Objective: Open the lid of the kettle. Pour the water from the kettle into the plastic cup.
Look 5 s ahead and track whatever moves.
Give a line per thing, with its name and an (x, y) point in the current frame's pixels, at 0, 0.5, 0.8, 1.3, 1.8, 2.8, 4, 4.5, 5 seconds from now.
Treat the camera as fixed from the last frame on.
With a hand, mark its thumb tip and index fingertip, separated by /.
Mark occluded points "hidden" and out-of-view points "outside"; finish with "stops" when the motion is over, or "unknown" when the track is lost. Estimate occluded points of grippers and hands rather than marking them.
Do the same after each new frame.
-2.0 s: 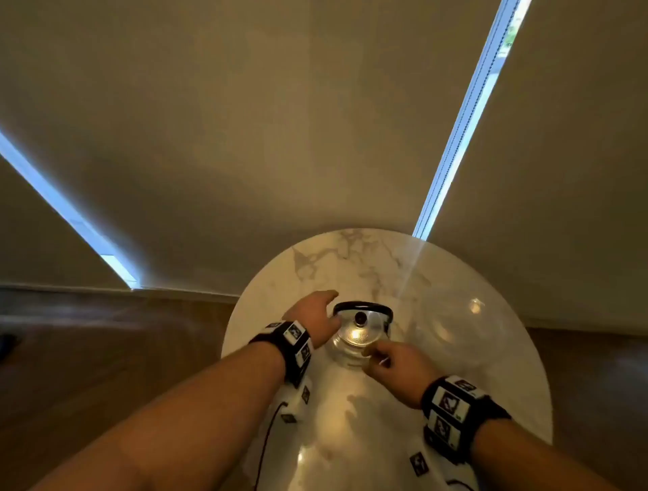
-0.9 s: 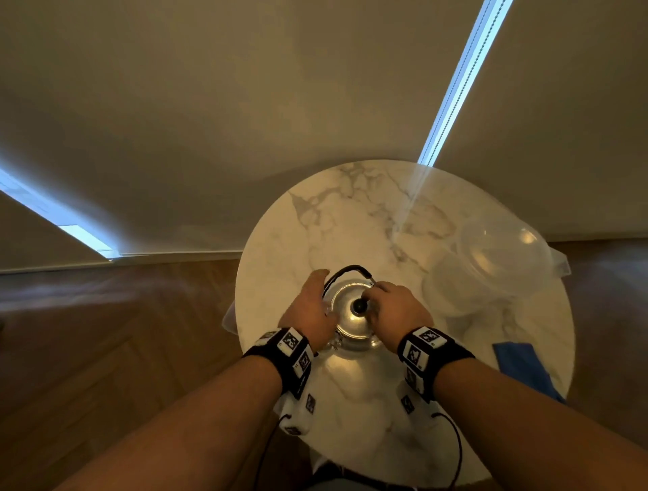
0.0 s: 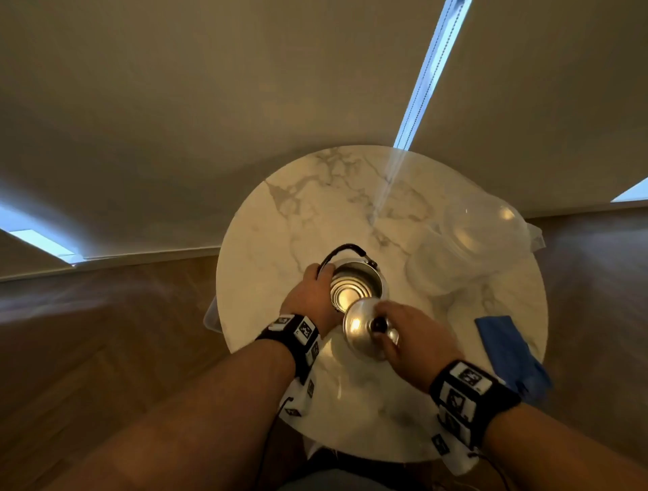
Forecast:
round metal kettle lid with black knob: (370, 326) (382, 378) stops
clear plastic pitcher: (471, 243) (471, 243) (471, 243) (472, 246) (483, 251) (446, 307) hidden hidden hidden
left hand: (351, 313)/(333, 266) (343, 317)/(333, 269) (363, 308)/(357, 275) (479, 253)/(433, 238) (483, 242)/(464, 223) (408, 297)/(406, 302) unknown
right hand: (376, 332)/(375, 312) (385, 382)/(382, 367) (464, 288)/(461, 280) (522, 234)/(520, 221) (534, 287)/(543, 233) (459, 293)/(450, 249) unknown

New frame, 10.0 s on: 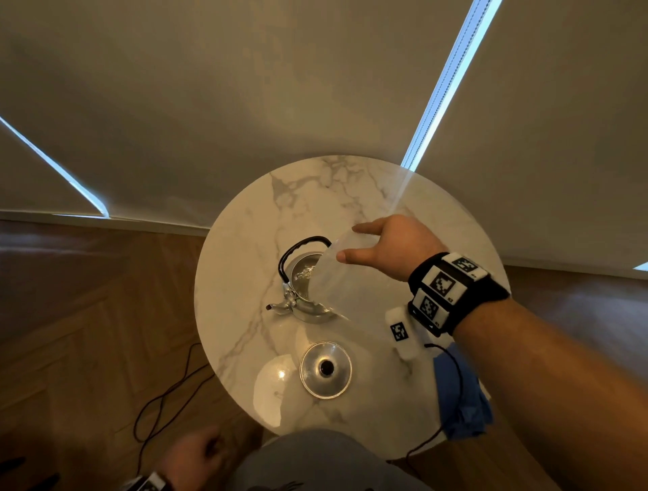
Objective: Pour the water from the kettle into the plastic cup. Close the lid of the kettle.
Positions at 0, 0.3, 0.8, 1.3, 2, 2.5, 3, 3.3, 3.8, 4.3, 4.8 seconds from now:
metal kettle with black handle: (312, 285) (312, 285) (312, 285) (312, 285) (312, 285) (312, 285) (312, 285) (312, 285) (305, 279) (309, 285) (328, 313)
round metal kettle lid with black knob: (326, 370) (326, 370) (326, 370) (326, 370) (326, 370) (325, 369) (317, 334) (318, 278) (316, 277) (318, 283) (334, 310)
clear plastic pitcher: hidden (376, 299) (421, 268) (434, 261) stops

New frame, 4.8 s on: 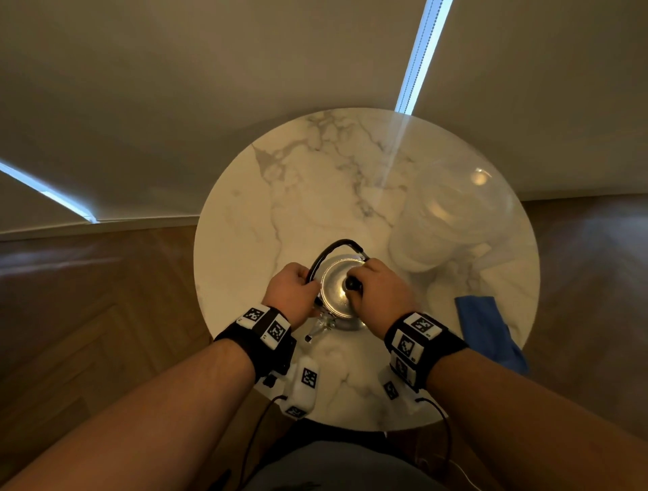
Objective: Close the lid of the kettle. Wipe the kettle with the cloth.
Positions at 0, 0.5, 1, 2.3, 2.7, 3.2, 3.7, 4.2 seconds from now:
metal kettle with black handle: (341, 292) (359, 297) (359, 297) (359, 297) (350, 295) stops
blue cloth: (488, 331) (488, 331) (478, 334) (436, 316) (370, 267) (360, 320) (372, 294) (360, 276)
left hand: (317, 286)/(311, 285) (313, 301)/(299, 295) (410, 368)/(405, 371) (378, 289)/(372, 266) (336, 315)/(338, 261) (337, 312)/(333, 279) (335, 314)/(331, 277) (333, 316)/(330, 273)
right hand: (351, 285)/(349, 280) (456, 319)/(456, 310) (473, 322)/(477, 319) (430, 299)/(420, 281) (372, 268)/(361, 253) (364, 335)/(354, 301) (376, 296)/(369, 283) (365, 278)/(356, 280)

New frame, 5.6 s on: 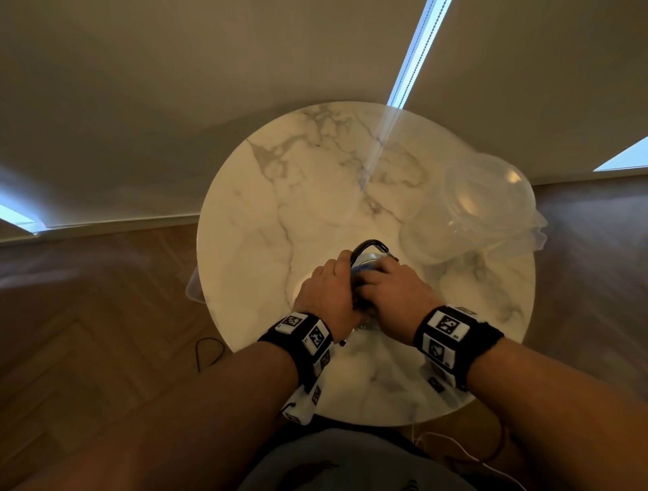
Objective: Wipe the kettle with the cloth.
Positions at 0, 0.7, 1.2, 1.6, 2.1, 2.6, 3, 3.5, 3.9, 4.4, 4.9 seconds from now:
metal kettle with black handle: (371, 285) (378, 294) (380, 293) (381, 294) (387, 299) (407, 302) (420, 305) (403, 302) stops
blue cloth: (364, 275) (370, 301) (375, 302) (405, 297) (402, 285) (431, 314) (410, 274) (413, 285) (416, 328) (418, 329) (412, 340)
left hand: (369, 311)/(351, 258) (346, 279)/(357, 264) (352, 280)/(350, 271) (355, 280)/(353, 276) (386, 273)/(377, 282) (392, 281)/(401, 291) (419, 301)/(416, 292) (418, 313)/(398, 306) (419, 312)/(394, 305) (415, 314)/(394, 307) (412, 312)/(391, 312)
right hand: (366, 310)/(357, 300) (384, 337)/(359, 305) (389, 342)/(362, 309) (416, 325)/(394, 291) (407, 305)/(391, 270) (441, 310)/(421, 280) (418, 281)/(394, 267) (423, 293)/(407, 268) (424, 350)/(417, 310) (422, 312)/(411, 293) (422, 318)/(411, 312)

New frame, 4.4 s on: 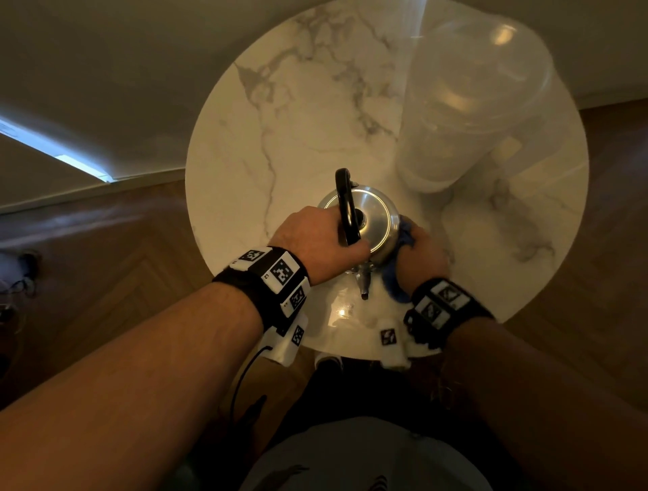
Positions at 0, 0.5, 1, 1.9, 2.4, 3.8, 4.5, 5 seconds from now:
metal kettle with black handle: (360, 228) (360, 226) (357, 227) (356, 226) (359, 225) (359, 238) (342, 237) (343, 237)
blue cloth: (398, 261) (393, 274) (399, 230) (403, 226) (406, 219) (448, 267) (380, 254) (372, 275)
left hand: (370, 237)/(352, 231) (367, 236)/(346, 236) (365, 236)/(346, 238) (365, 237)/(350, 232) (367, 239)/(351, 233) (351, 238)/(346, 244) (342, 264)/(333, 217) (341, 257)/(330, 213)
right hand: (401, 242)/(394, 222) (404, 251)/(396, 245) (401, 212)/(386, 191) (411, 218)/(377, 196) (400, 203)/(379, 197) (447, 246)/(436, 226) (379, 279)/(369, 237) (372, 304)/(364, 264)

